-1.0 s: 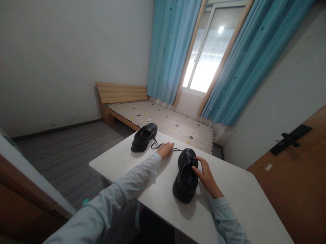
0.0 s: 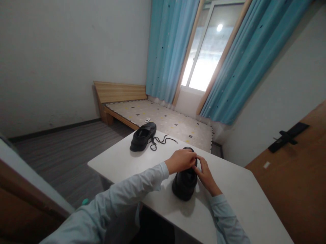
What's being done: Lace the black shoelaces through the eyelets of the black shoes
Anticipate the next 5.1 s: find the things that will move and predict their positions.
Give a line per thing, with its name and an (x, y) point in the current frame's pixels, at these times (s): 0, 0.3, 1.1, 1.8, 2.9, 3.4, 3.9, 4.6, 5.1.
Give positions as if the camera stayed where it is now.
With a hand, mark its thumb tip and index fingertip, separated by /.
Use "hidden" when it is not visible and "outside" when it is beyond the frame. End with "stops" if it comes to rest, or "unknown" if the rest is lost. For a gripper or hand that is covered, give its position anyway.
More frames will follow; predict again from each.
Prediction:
left hand: (193, 160)/(193, 159) (198, 168)/(195, 167) (188, 178)/(188, 177) (191, 176)/(188, 176) (190, 173)/(188, 174) (187, 169)/(191, 164) (187, 174)/(187, 171) (183, 170)/(187, 167) (185, 165)/(185, 164)

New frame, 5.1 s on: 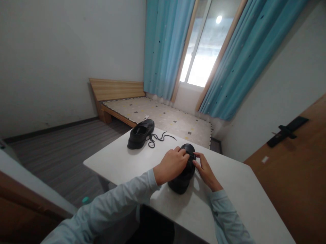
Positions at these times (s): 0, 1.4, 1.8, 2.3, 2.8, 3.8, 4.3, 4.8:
gray insole: hidden (185, 171) (184, 170) (184, 172) (172, 171) (173, 151) (179, 154) (181, 156)
left hand: (185, 161)/(185, 161) (178, 173)/(180, 172) (185, 162)/(179, 162) (180, 164)/(185, 160) (171, 161)/(175, 157) (169, 145)/(168, 144) (176, 149)/(174, 147) (178, 159)/(176, 151)

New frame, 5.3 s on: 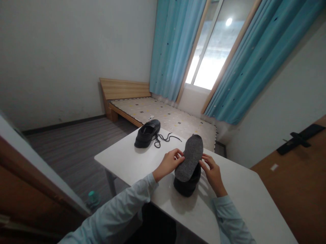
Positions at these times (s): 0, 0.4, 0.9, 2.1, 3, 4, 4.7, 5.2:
black shoe: (189, 174) (189, 174) (189, 174) (193, 169) (185, 147) (164, 140) (163, 140) (160, 141)
gray insole: (190, 158) (180, 146) (165, 144) (165, 146) stops
left hand: (184, 158)/(183, 156) (175, 147)/(174, 145) (163, 143)/(162, 141) (198, 195)/(199, 178) (181, 164)/(187, 157) (162, 151)/(167, 142) (161, 151)/(165, 141) (180, 160)/(182, 157)
right hand: (200, 161)/(199, 157) (198, 163)/(197, 157) (198, 163)/(197, 157) (202, 163)/(200, 157) (207, 164)/(203, 162) (205, 165)/(201, 163) (201, 166)/(198, 164) (198, 169)/(194, 169)

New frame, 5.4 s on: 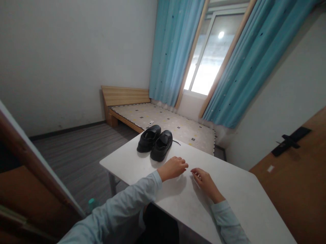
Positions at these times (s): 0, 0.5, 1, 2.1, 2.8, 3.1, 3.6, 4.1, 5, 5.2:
black shoe: (161, 146) (161, 146) (164, 144) (193, 161) (201, 170) stops
gray insole: (167, 150) (167, 150) (167, 150) (167, 150) (167, 150) (167, 150) (165, 149) (165, 149) (184, 162) (184, 162)
left hand: (184, 170)/(185, 169) (179, 162)/(181, 163) (167, 152)/(166, 147) (199, 170)/(200, 171) (211, 188)/(210, 173) unknown
right hand: (194, 173)/(190, 173) (194, 176)/(191, 176) (195, 175)/(191, 175) (209, 168)/(207, 162) (209, 168)/(210, 160) (210, 167)/(213, 160) stops

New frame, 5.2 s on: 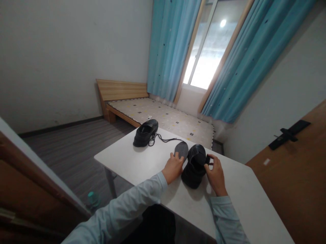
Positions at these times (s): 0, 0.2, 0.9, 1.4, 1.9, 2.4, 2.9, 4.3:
black shoelace: (162, 139) (162, 139) (164, 140) (164, 141) (171, 142) (176, 145) (175, 146) (173, 144)
left hand: (181, 166)/(181, 162) (182, 171)/(181, 165) (168, 142)/(167, 138) (164, 142)/(163, 139) (168, 144)/(170, 144) (176, 151)/(178, 149) (176, 151)/(174, 150) (187, 166)/(183, 157)

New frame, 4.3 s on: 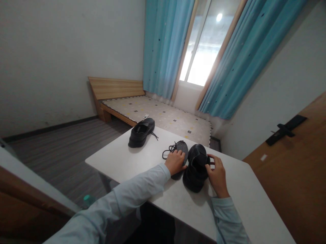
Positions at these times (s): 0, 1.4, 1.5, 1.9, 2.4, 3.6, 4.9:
black shoe: (196, 167) (196, 167) (196, 167) (196, 167) (196, 167) (201, 161) (204, 161)
gray insole: (179, 160) (201, 156) (201, 156) (199, 160) (199, 168) (186, 186) (190, 182)
left hand: (187, 167)/(183, 158) (198, 164)/(196, 165) (199, 165)/(197, 165) (201, 150)/(202, 150) (196, 142)/(201, 134) (198, 163)/(202, 165) (200, 154)/(206, 155)
right hand: (207, 164)/(207, 155) (205, 159)/(205, 161) (205, 159)/(206, 161) (210, 159)/(210, 162) (209, 162)/(208, 165) (201, 158)/(201, 152) (198, 154)/(196, 155)

